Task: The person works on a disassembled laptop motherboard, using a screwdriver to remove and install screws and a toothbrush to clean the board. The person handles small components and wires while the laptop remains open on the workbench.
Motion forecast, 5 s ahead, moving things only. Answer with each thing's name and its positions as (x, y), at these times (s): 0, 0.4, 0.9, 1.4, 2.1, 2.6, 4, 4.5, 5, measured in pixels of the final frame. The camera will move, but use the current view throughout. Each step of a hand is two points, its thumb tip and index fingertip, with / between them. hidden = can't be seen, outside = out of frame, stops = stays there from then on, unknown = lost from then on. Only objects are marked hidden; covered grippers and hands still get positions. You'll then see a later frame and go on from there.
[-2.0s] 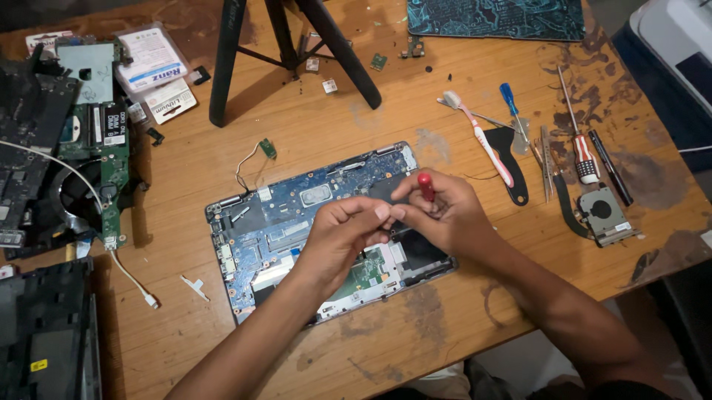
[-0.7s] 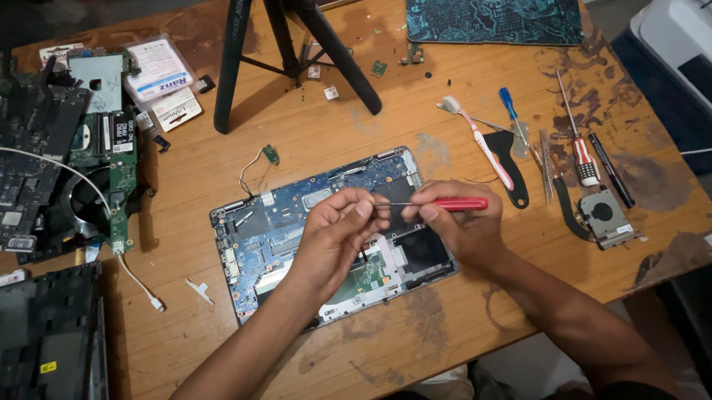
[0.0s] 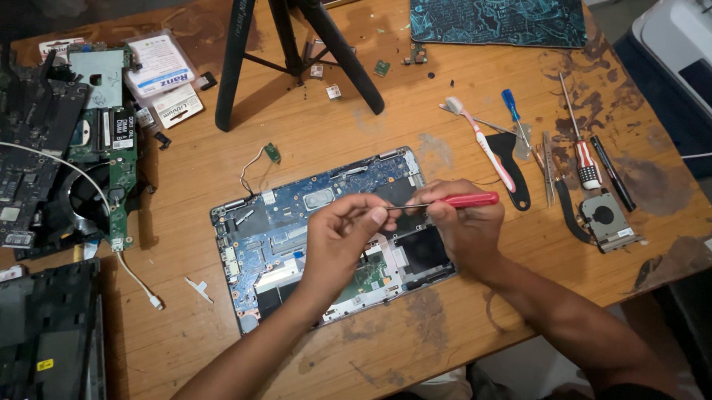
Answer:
small red screwdriver: (454, 202) (448, 186) (440, 185) (438, 190) (433, 182) (435, 189) (432, 190) (429, 185) (428, 182)
left hand: (382, 211)/(390, 208) (384, 213)/(383, 208) (376, 205)/(391, 209) (375, 208)/(384, 202) (380, 211)/(379, 198) stops
right hand: (431, 204)/(428, 199) (438, 190)/(423, 190) (433, 188)/(418, 189) (421, 194)/(416, 192) (427, 179)/(419, 185) (421, 188)/(416, 189) (417, 202)/(418, 182) (427, 184)/(427, 183) (436, 174)/(431, 183)

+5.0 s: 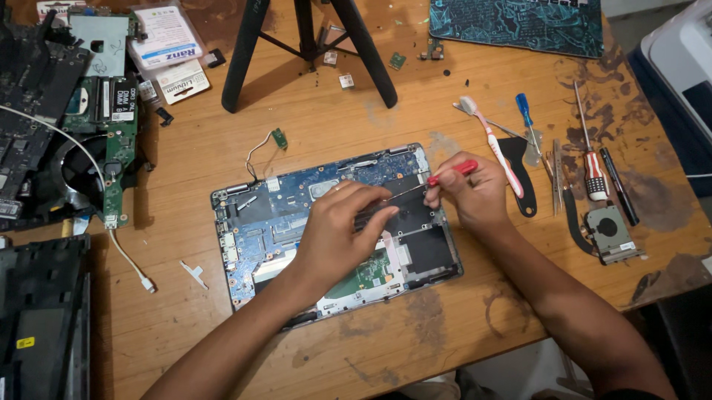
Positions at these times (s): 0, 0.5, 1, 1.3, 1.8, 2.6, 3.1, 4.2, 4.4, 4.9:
small red screwdriver: (441, 178) (454, 156) (475, 151) (564, 112) (543, 147) (535, 152) stops
long screwdriver with American flag handle: (591, 157) (591, 157) (591, 157) (591, 157) (591, 157) hidden hidden (565, 193) (554, 195) (558, 199)
left hand: (396, 212)/(387, 195) (357, 190)/(354, 160) (377, 201)/(374, 199) (373, 209)/(376, 199) (394, 176)/(391, 187) (383, 167)/(390, 176) (375, 159)/(381, 171) (390, 172)/(396, 179) (390, 173)/(400, 180) (394, 177)/(406, 175)
right hand: (447, 171)/(440, 179) (460, 152)/(451, 150) (454, 149)/(451, 150) (528, 123)/(547, 134) (524, 156)/(560, 175) (595, 117)/(602, 130) outside/(704, 91) (477, 189)/(463, 179) (472, 194)/(461, 183) (475, 190)/(467, 182)

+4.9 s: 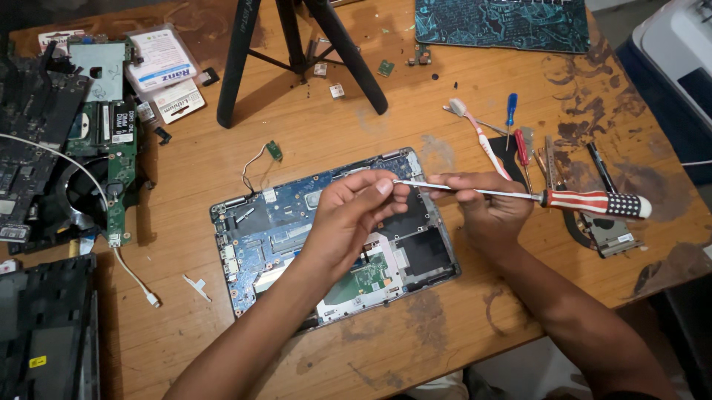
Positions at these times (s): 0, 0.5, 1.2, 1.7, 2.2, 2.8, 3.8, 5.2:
long screwdriver with American flag handle: (545, 198) (551, 184) (522, 153) (522, 125) (493, 108) (490, 113) (435, 118) (386, 103)
left hand: (384, 184)/(395, 181) (394, 192)/(400, 193) (375, 175)/(398, 192) (367, 188)/(364, 173) (363, 198)/(362, 173) (359, 197)/(362, 175) (355, 193)/(360, 183) (349, 189)/(363, 171)
right hand: (464, 193)/(456, 184) (468, 186)/(459, 182) (465, 171)/(447, 178) (469, 145)/(456, 151) (443, 133)/(433, 140) (435, 138)/(425, 146) (396, 143)/(396, 154) (352, 149)/(389, 150)

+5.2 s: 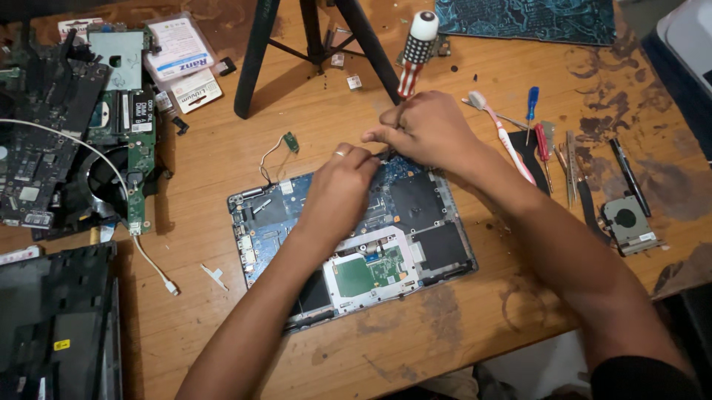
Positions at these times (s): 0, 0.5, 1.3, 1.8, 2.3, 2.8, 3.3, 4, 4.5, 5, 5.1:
long screwdriver with American flag handle: (406, 89) (390, 88) (391, 96) (390, 98) (391, 88) (422, 80) (396, 95) (396, 106) (396, 103) (635, 69) (601, 103)
left hand: (362, 179)/(376, 161) (395, 110)/(383, 100) (397, 112)/(390, 102) (382, 116)/(385, 101) (366, 161)/(362, 158) (366, 157)/(362, 157) (370, 137)/(375, 125) (397, 127)/(393, 119) (396, 129)/(392, 115) (322, 116)/(318, 109) (321, 127)/(316, 120)
right hand: (366, 137)/(404, 139) (376, 132)/(383, 121) (385, 133)/(376, 122) (381, 135)/(379, 116) (379, 133)/(393, 131) (389, 131)/(396, 129) (377, 139)/(386, 129) (386, 139)/(384, 122) (386, 140)/(387, 123) (552, 104)/(536, 117) (541, 121)/(527, 133)

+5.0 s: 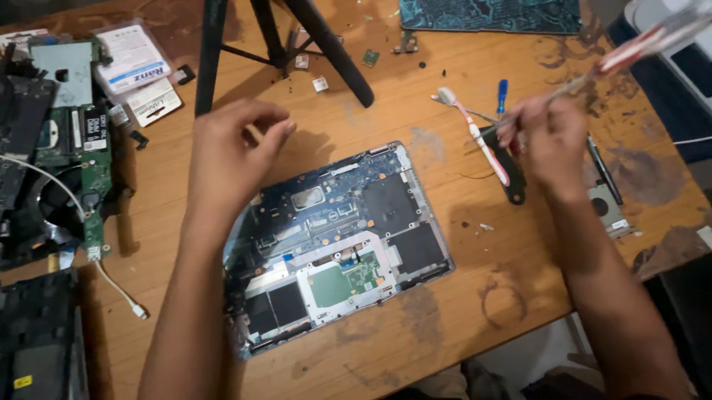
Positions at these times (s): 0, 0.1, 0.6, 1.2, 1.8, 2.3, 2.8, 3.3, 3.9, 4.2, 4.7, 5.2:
long screwdriver with American flag handle: (601, 69) (571, 103) (544, 106) (495, 114) (498, 123) (503, 124) (512, 132) (510, 124) (504, 124) (505, 120) (510, 125) (517, 128)
left hand: (291, 129)/(286, 121) (290, 139)/(285, 132) (325, 165)/(321, 161) (372, 178)/(372, 183) (369, 179)/(374, 184) (373, 180)/(377, 183) (370, 185)/(372, 179) (371, 187)/(373, 187) (373, 192)/(375, 198) (371, 186)/(374, 188) (366, 173)/(373, 168) (341, 153)/(346, 164)
right hand: (523, 105)/(509, 119) (514, 123)/(502, 134) (495, 137)/(485, 146) (429, 143)/(417, 151) (429, 149)/(417, 154) (433, 150)/(421, 154) (439, 156)/(425, 158) (439, 155)/(424, 158) (438, 161)/(425, 168) (440, 154)/(424, 157) (442, 149)/(427, 147) (450, 148)/(433, 146)

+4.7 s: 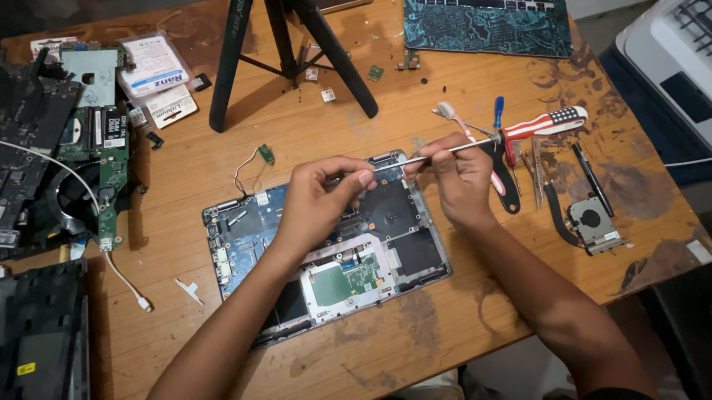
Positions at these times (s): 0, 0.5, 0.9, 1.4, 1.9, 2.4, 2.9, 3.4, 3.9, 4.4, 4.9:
long screwdriver with American flag handle: (503, 136) (509, 138) (516, 144) (514, 157) (513, 159) (516, 161) (516, 167) (523, 181) (517, 177) stops
left hand: (368, 178)/(374, 173) (345, 158)/(349, 169) (363, 173)/(370, 168) (364, 175)/(370, 168) (362, 173)/(368, 178) (363, 176)/(369, 174) stops
right hand: (440, 157)/(426, 156) (446, 155)/(431, 154) (449, 157)/(435, 155) (445, 166)/(431, 163) (440, 170)/(428, 167) (442, 171)/(430, 167) (442, 173)/(431, 169) (439, 177)/(434, 174) (441, 172)/(436, 177) stops

